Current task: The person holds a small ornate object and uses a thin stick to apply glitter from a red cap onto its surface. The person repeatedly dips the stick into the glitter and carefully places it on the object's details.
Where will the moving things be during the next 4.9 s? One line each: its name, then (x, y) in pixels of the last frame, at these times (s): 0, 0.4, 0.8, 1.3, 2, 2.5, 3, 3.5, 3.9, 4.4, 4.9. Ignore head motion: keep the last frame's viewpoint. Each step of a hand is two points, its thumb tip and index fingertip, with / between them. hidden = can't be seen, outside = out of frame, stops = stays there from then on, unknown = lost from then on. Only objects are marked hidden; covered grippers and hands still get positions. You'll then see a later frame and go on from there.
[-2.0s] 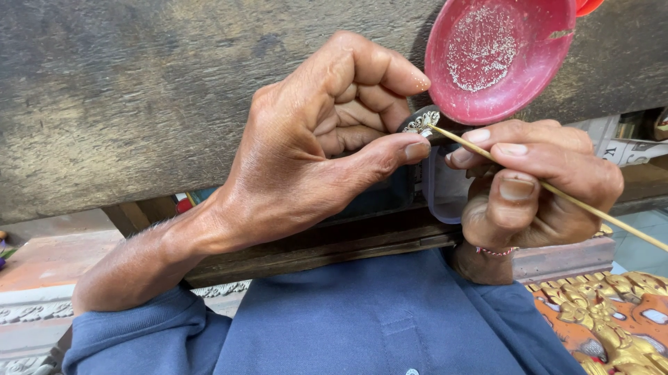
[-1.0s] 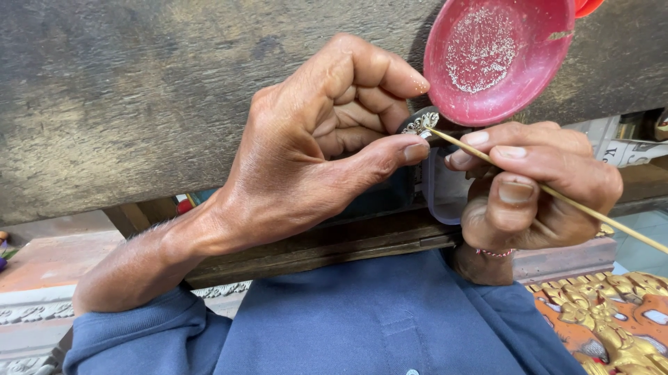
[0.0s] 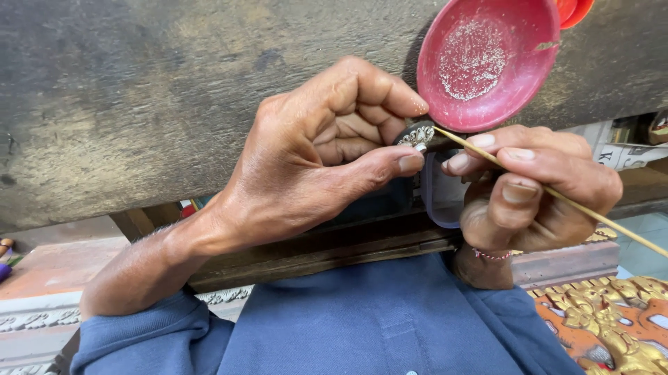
small dark ornament with silver filigree: (415, 136) (416, 142) (414, 136) (414, 137) (414, 136) (416, 139) (416, 144) stops
left hand: (417, 165)/(417, 110) (416, 167)/(421, 115) (417, 163)/(418, 113) (416, 164)/(417, 114) (416, 162)/(418, 113) (418, 163)/(420, 117) (418, 168)/(425, 124) (422, 174)/(429, 130) (423, 174)/(432, 131) stops
right hand: (524, 173)/(522, 155) (521, 175)/(512, 154) (517, 173)/(511, 159) (511, 173)/(505, 160) (520, 173)/(507, 156) (521, 175)/(507, 152) (530, 177)/(522, 156) (534, 178)/(524, 153) (533, 175)/(518, 150) (533, 171)/(516, 150) (531, 171)/(522, 152)

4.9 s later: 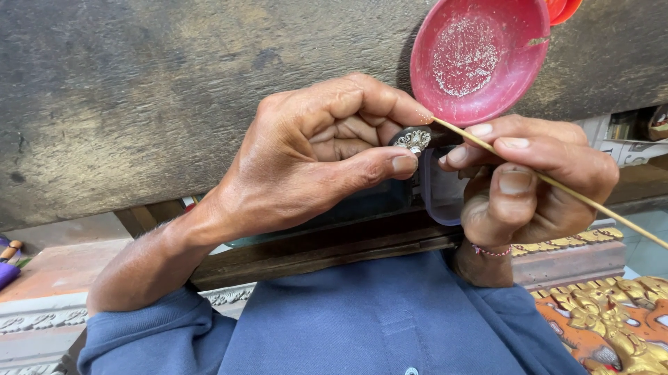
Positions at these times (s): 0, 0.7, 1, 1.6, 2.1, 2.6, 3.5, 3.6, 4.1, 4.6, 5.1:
small dark ornament with silver filigree: (411, 141) (412, 141) (408, 131) (405, 128) (404, 127) (404, 129) (408, 115) (409, 113) (410, 115) (411, 112) (373, 93)
thin wooden stick: (551, 181) (551, 185) (544, 182) (536, 190) (531, 188) (530, 191) (577, 127) (576, 124) (573, 126) (602, 125) (585, 118)
left hand: (415, 163)/(426, 120) (415, 163)/(426, 120) (411, 153)/(419, 110) (411, 147)/(417, 107) (411, 145)/(415, 110) (411, 148)/(415, 110) (412, 136)/(413, 96) (412, 135)/(413, 94) (414, 134)/(416, 96) (412, 130)/(412, 98) (378, 114)/(370, 72)
right hand: (520, 162)/(511, 144) (518, 162)/(516, 148) (524, 167)/(520, 152) (504, 168)/(503, 153) (501, 166)/(496, 152) (499, 168)/(500, 155) (566, 109)/(554, 111) (566, 104)/(553, 110) (554, 104)/(540, 111) (595, 87)/(584, 55) (586, 57)/(597, 14)

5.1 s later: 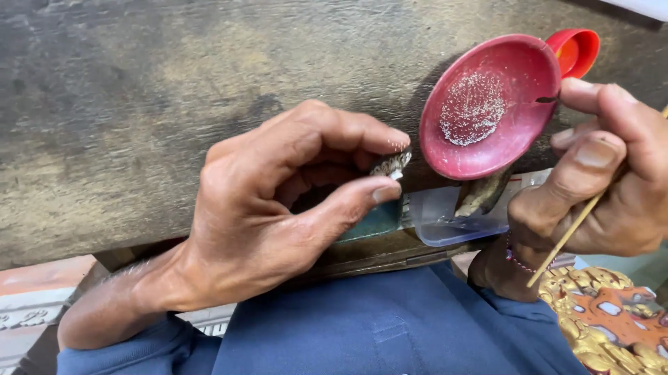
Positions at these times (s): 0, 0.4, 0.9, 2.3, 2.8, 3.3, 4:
small dark ornament with silver filigree: (391, 165) (339, 112) (344, 116) (355, 117) (356, 119) (354, 118) (354, 126)
thin wooden stick: (598, 198) (544, 217) (582, 249) hidden hidden hidden hidden
pink dish of silver granules: (491, 106) (450, 122) (444, 125) stops
left hand: (396, 186)/(390, 143) (346, 149)/(320, 80) (352, 151)/(332, 81) (356, 151)/(327, 87) (357, 156)/(331, 84) (355, 156)/(328, 87) (354, 165)/(331, 95)
right hand: (607, 140)/(620, 93) (550, 145)/(568, 94) (582, 189)/(596, 134) (600, 349)/(586, 328) (570, 366)/(572, 374) (578, 361)/(587, 364) (581, 356)/(513, 372)

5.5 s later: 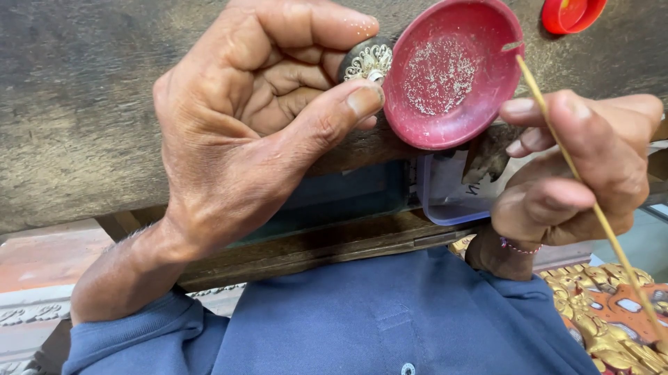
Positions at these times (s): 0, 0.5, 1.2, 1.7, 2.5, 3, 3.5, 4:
small dark ornament with silver filigree: (366, 64) (368, 63) (366, 63) (363, 62) (365, 65) (365, 63) (363, 63) (351, 75)
thin wooden stick: (593, 200) (573, 172) (547, 194) (491, 187) (557, 177) (545, 165) (556, 162) outside
left hand: (375, 97)/(355, 27) (375, 99)/(354, 30) (376, 98)/(352, 30) (376, 98)/(352, 30) (379, 101)/(351, 30) (377, 99)/(357, 27) (372, 98)/(356, 27) (350, 107)/(332, 46)
right hand: (582, 196)/(571, 106) (545, 153)/(545, 139) (533, 150)/(516, 120) (490, 129)/(455, 99) (531, 151)/(532, 139) (513, 147)/(502, 130) (522, 142)/(519, 120) (648, 60)/(627, 55)

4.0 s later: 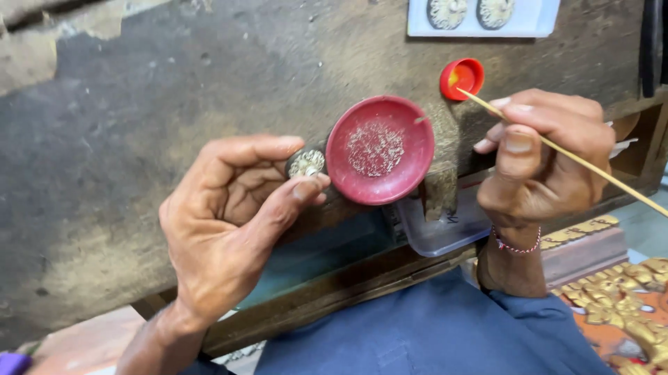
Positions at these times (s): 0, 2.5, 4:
small dark ornament with silver filigree: (306, 165) (321, 156) (311, 155)
thin wooden stick: (566, 152) hidden (574, 272)
left hand: (308, 188)/(288, 147) (321, 175)/(300, 138) (317, 179)/(290, 136)
right hand: (527, 124)/(519, 116) (589, 266)/(584, 276) (547, 183)/(506, 164)

